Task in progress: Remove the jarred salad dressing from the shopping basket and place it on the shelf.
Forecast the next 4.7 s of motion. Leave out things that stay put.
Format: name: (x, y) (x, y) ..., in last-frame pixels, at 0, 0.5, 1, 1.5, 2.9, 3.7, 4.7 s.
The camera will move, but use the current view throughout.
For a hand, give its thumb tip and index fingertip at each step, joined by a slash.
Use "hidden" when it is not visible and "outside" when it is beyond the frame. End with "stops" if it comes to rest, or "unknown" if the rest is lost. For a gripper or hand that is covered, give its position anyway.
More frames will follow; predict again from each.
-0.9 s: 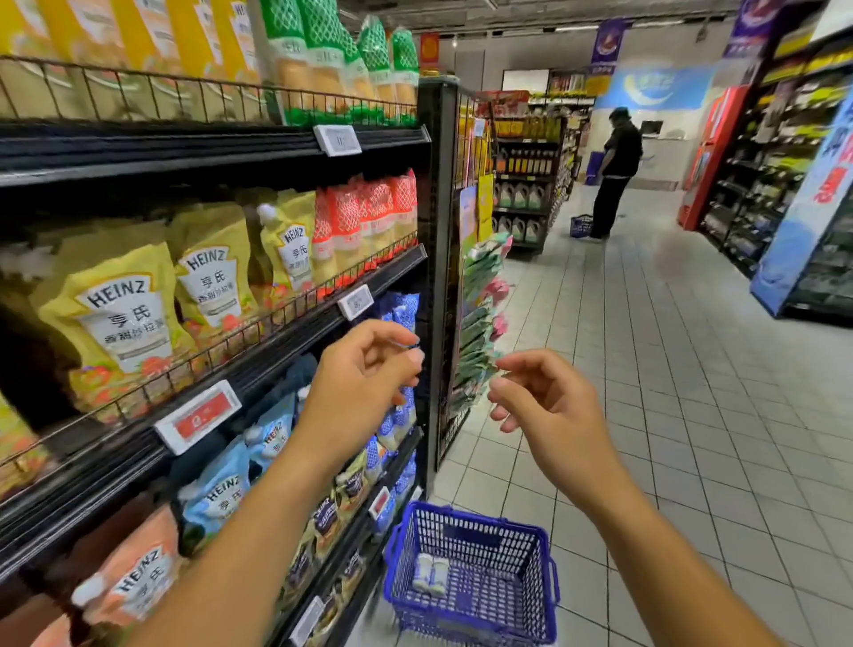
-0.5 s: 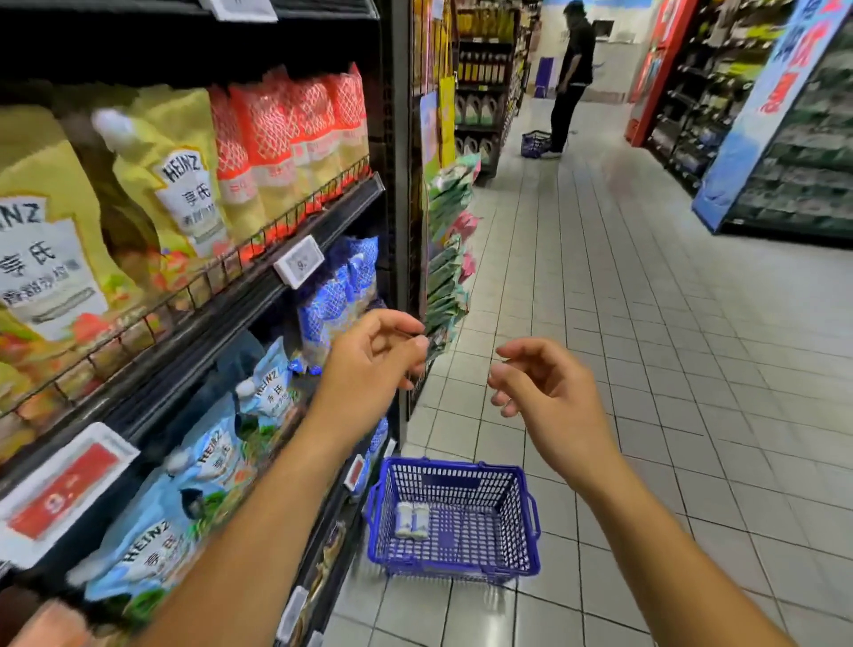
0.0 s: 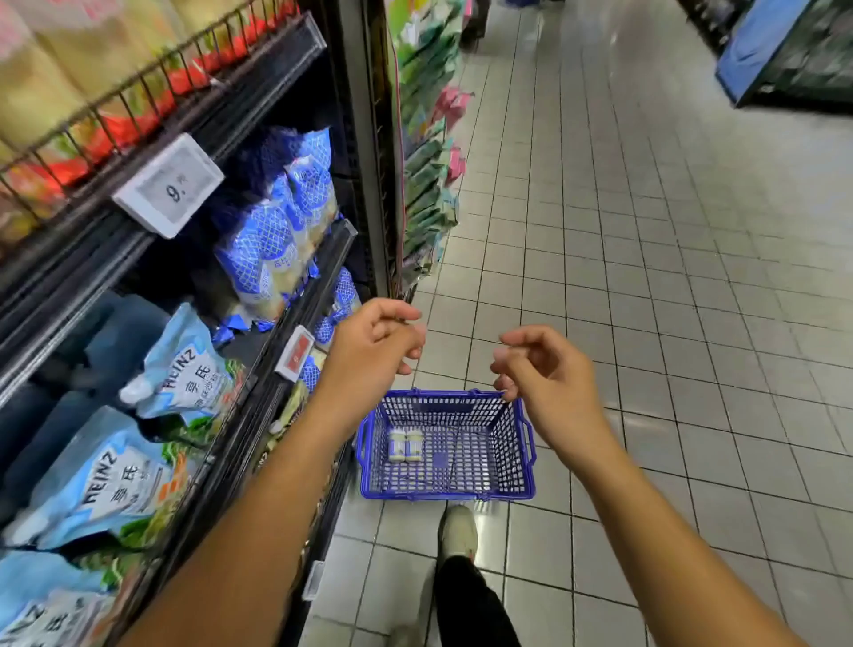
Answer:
white-lidded salad dressing jar with blue label: (397, 446) (397, 446) (397, 446) (397, 446) (417, 456) (432, 391) (374, 388)
white-lidded salad dressing jar with blue label: (414, 446) (414, 446) (414, 446) (414, 446) (437, 453) (464, 389) (427, 355)
left hand: (418, 327)/(419, 317) (426, 326)/(425, 322) (418, 401)/(419, 400) (406, 445)/(404, 447) (425, 449)/(426, 454) (439, 374)/(439, 383) (374, 363)/(361, 365)
right hand: (500, 350)/(498, 342) (486, 336)/(483, 333) (457, 390)/(456, 393) (435, 443)/(437, 442) (426, 458)/(436, 457) (465, 386)/(456, 388) (425, 343)/(409, 356)

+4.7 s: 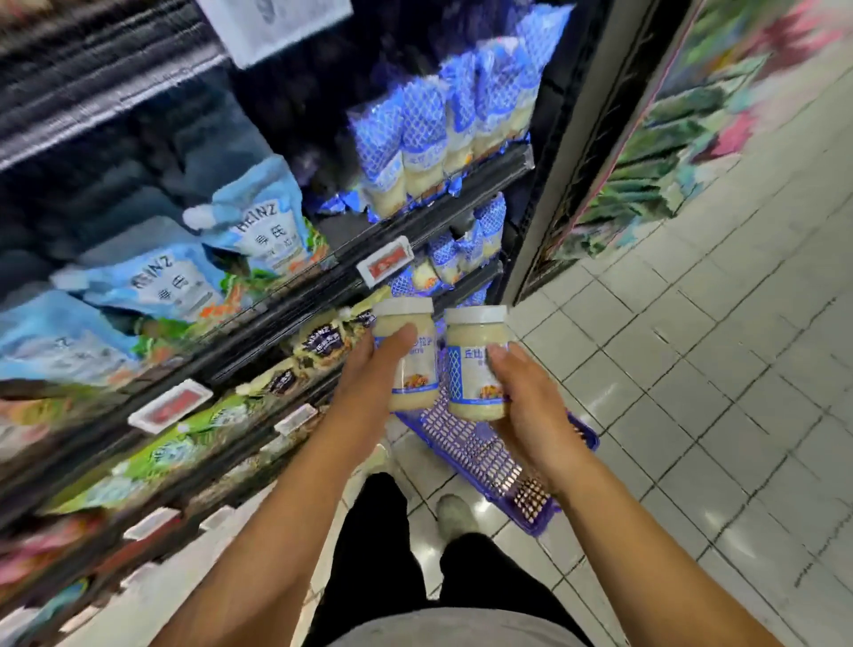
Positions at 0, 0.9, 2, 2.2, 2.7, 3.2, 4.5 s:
white-lidded salad dressing jar with blue label: (477, 363) outside hidden hidden hidden hidden hidden
left hand: (414, 332)/(414, 321) outside unknown
right hand: (483, 348)/(460, 349) outside unknown

